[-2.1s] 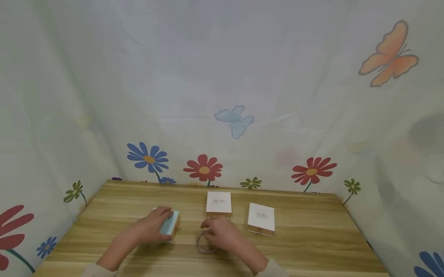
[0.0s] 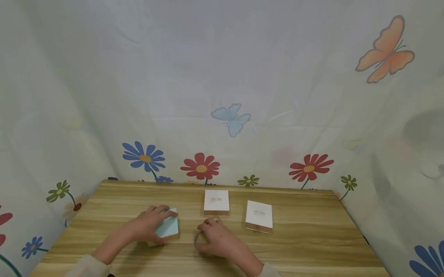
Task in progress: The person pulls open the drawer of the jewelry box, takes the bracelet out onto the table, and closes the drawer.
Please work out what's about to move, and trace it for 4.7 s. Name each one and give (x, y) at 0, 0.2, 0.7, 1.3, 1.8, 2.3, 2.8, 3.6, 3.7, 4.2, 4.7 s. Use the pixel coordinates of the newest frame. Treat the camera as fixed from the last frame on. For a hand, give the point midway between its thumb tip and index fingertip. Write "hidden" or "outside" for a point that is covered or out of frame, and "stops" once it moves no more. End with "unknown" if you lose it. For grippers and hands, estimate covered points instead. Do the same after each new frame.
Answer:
left hand: (169, 227) (168, 229) (167, 231) (168, 231) (172, 227) (172, 229) (178, 210) (207, 201) (210, 202) (216, 202) (217, 205)
right hand: (195, 236) (195, 237) (195, 239) (192, 242) (200, 234) (203, 231) (210, 222) (217, 220) (217, 218) (216, 219) (215, 221)

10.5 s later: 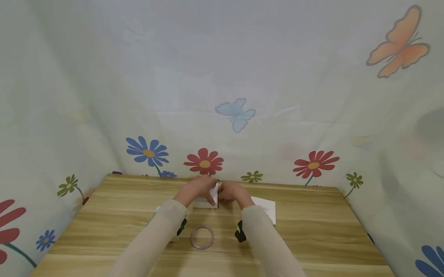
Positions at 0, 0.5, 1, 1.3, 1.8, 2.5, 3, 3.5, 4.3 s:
right hand: (214, 196) (214, 197) (215, 194) (214, 193) (216, 193) (224, 192) (229, 192) (235, 191) (234, 187)

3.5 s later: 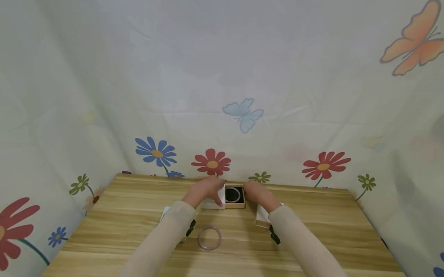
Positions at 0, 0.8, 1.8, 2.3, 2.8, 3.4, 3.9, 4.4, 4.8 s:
right hand: (242, 192) (241, 188) (223, 191) (224, 195) stops

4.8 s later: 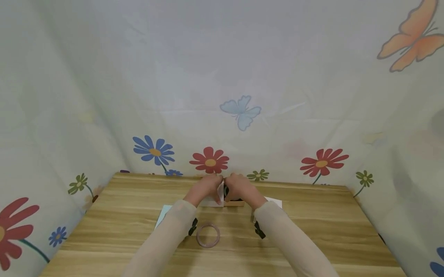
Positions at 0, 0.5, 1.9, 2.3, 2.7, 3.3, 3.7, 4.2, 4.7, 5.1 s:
right hand: (222, 195) (224, 197) (219, 212) (221, 218) (222, 219) (219, 216) (234, 192) (241, 191) stops

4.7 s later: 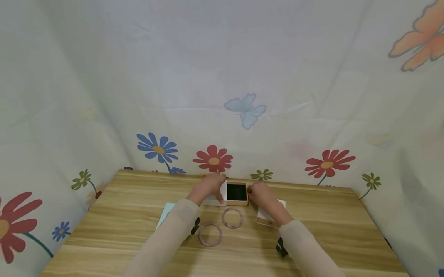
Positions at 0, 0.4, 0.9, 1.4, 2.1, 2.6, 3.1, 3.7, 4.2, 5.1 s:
right hand: (244, 192) (243, 193) (237, 194) (236, 193) (233, 193) (226, 193) (223, 194) (226, 194) (226, 193) (230, 200)

